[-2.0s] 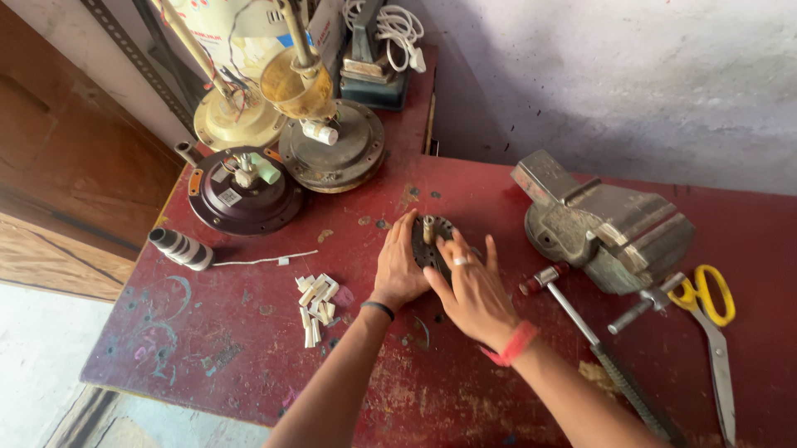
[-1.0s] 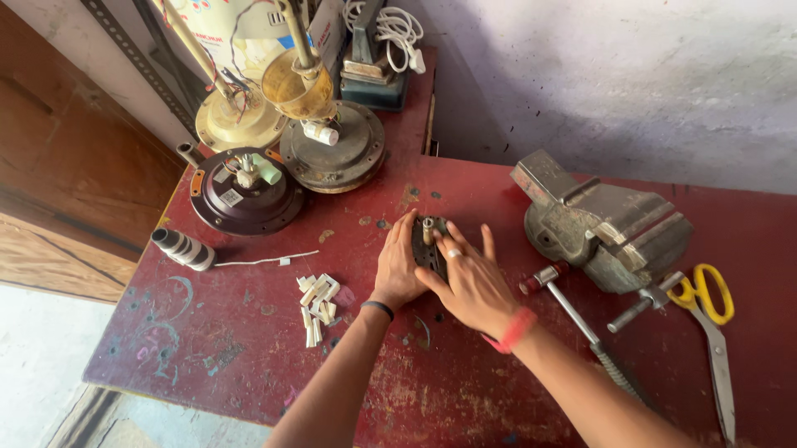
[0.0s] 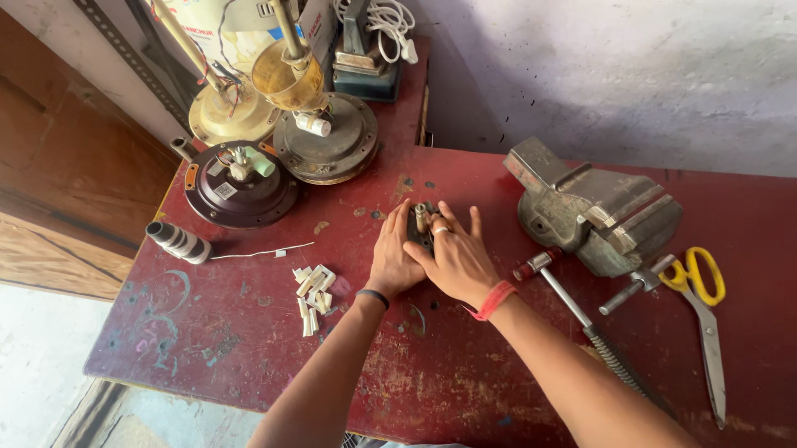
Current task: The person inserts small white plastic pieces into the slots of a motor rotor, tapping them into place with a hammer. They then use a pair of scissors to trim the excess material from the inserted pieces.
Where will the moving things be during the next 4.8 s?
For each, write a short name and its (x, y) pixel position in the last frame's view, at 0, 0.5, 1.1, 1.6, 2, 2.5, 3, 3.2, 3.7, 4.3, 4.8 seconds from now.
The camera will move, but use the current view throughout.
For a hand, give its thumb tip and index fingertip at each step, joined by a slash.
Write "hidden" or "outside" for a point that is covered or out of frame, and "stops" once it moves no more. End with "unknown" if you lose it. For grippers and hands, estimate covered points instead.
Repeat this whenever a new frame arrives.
right hand: (414, 256)/(440, 231) (411, 254)/(438, 218) (412, 256)/(439, 223) (409, 256)/(441, 226) (408, 251)/(436, 222) (413, 264)/(440, 231) (415, 244)/(440, 220) (423, 260)/(443, 225) (429, 246)/(441, 219) (415, 251)/(437, 224) (414, 258)/(440, 221)

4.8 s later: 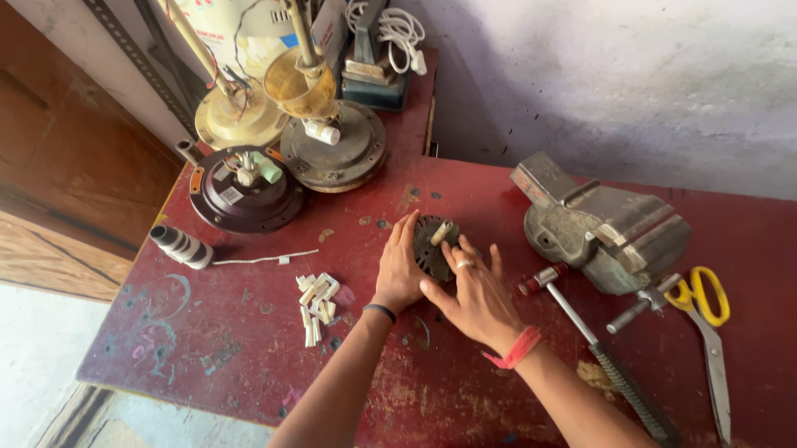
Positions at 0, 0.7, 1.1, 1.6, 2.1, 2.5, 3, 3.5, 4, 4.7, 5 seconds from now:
dark sandpaper strip: (445, 268) (444, 272) (446, 269) (449, 280) (501, 260) hidden hidden hidden hidden hidden hidden
left hand: (440, 268)/(415, 211) (436, 275)/(415, 209) (436, 275)/(414, 209) (445, 263)/(414, 205) (449, 283)/(422, 208) (447, 271)/(416, 207) (451, 269)/(414, 201) (451, 263)/(421, 206) (453, 265)/(418, 210) (452, 261)/(423, 206) (449, 258)/(421, 207)
right hand: (423, 270)/(449, 234) (420, 277)/(449, 239) (418, 284)/(450, 241) (440, 299)/(455, 273) (515, 280)/(517, 265) (446, 266)/(453, 248) (420, 272)/(446, 229) (428, 268)/(450, 229) (423, 269)/(452, 231) stops

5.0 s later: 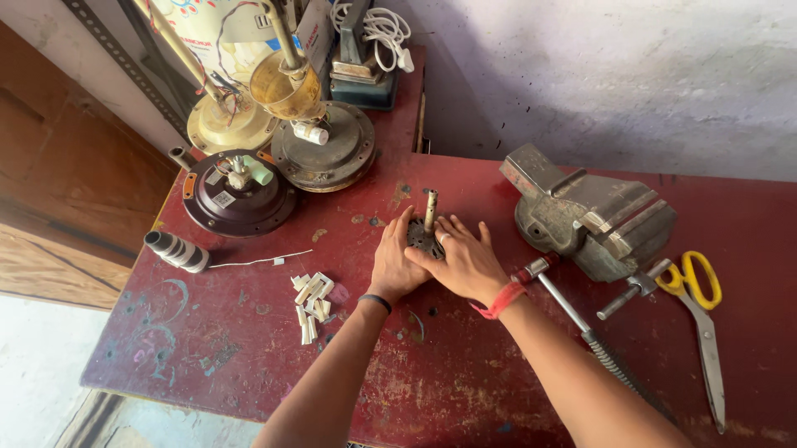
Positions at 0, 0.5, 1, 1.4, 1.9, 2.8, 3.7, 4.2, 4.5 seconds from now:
dark sandpaper strip: hidden hidden hidden (457, 260) (495, 312) stops
red-tipped hammer with black grip: (587, 331) (587, 331) (587, 331) (587, 331) (588, 332) (495, 305) (481, 290) (497, 291) (495, 289)
left hand: (439, 252)/(411, 204) (445, 262)/(409, 205) (440, 273)/(409, 211) (445, 265)/(404, 208) (445, 254)/(392, 207) (457, 268)/(423, 217) (451, 266)/(417, 216) (453, 266)/(415, 207) (453, 264)/(417, 208)
right hand: (410, 260)/(441, 224) (419, 261)/(448, 229) (413, 282)/(444, 240) (472, 284)/(466, 273) (580, 357)/(610, 338) (481, 320)/(492, 272) (474, 302)/(475, 250) (487, 306)/(490, 257) (485, 305)/(487, 258)

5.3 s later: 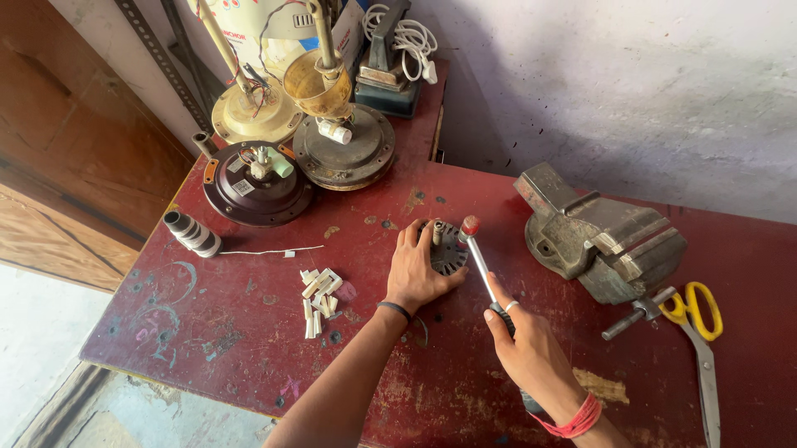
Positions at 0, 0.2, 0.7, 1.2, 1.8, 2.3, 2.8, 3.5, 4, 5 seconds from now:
red-tipped hammer with black grip: (496, 306) (499, 303) (515, 306) (519, 305) (535, 307) (527, 310) (516, 304) (511, 298) (509, 302) (510, 305)
left hand: (463, 274)/(432, 222) (466, 270)/(434, 219) (461, 269)/(439, 226) (464, 277)/(442, 233) (465, 278)/(442, 234) (467, 276)/(443, 231) (461, 279)/(445, 233) (464, 275)/(444, 234) (464, 275)/(442, 232) (462, 272)/(434, 206)
right hand: (490, 314)/(494, 274) (490, 314)/(500, 274) (500, 293)/(498, 273) (504, 287)/(497, 278) (525, 287)/(521, 292) (517, 283)/(518, 289) (500, 286)/(505, 303) (502, 287)/(506, 244) (493, 288)/(495, 245) (498, 293)/(505, 253)

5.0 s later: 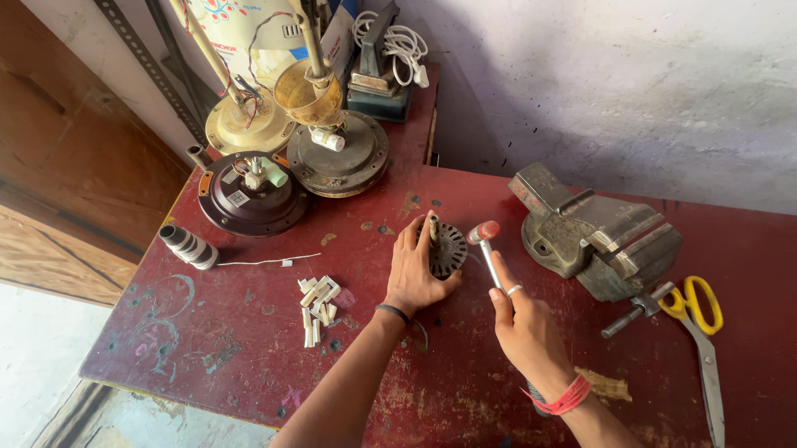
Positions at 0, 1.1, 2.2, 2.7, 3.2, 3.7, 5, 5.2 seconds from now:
red-tipped hammer with black grip: (508, 307) (504, 308) (541, 305) (533, 311) stops
yellow-handled scissors: (704, 342) (704, 342) (704, 342) (704, 342) (785, 355) (550, 174) (466, 211) (469, 205)
left hand: (459, 275)/(429, 210) (463, 281)/(443, 223) (461, 278)/(443, 225) (459, 276)/(438, 225) (459, 279)/(442, 225) (460, 282)/(443, 229) (458, 277)/(435, 222) (458, 278)/(438, 225)
right hand: (496, 296)/(501, 255) (491, 293)/(492, 255) (525, 300)/(530, 281) (692, 370)/(738, 375) (739, 341)/(754, 306) (508, 200)/(511, 200) (452, 227)/(461, 225) (453, 225)/(461, 222)

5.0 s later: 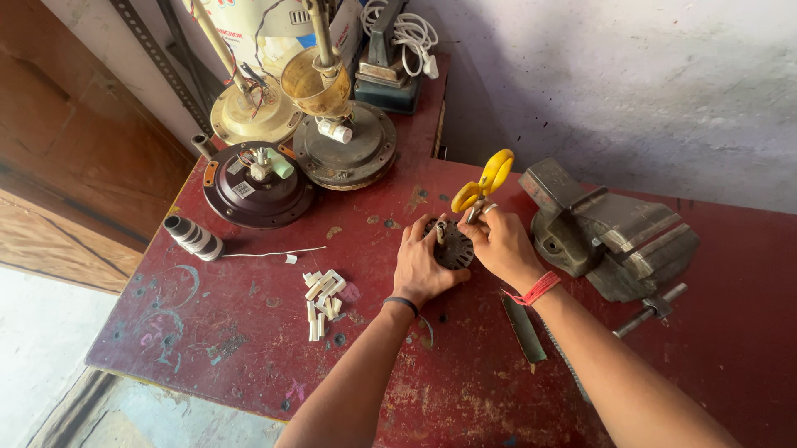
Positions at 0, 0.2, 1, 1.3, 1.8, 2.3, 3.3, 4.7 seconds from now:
yellow-handled scissors: (476, 208) (479, 201) (490, 196) (526, 185) (523, 192) (485, 205) (462, 231) (501, 365)
right hand: (461, 224)/(470, 221) (462, 221)/(470, 218) (471, 217)/(479, 215) (495, 206)/(500, 201) (493, 212)/(496, 205) (472, 219)/(476, 216) (464, 233)/(461, 223) (517, 394)/(522, 376)

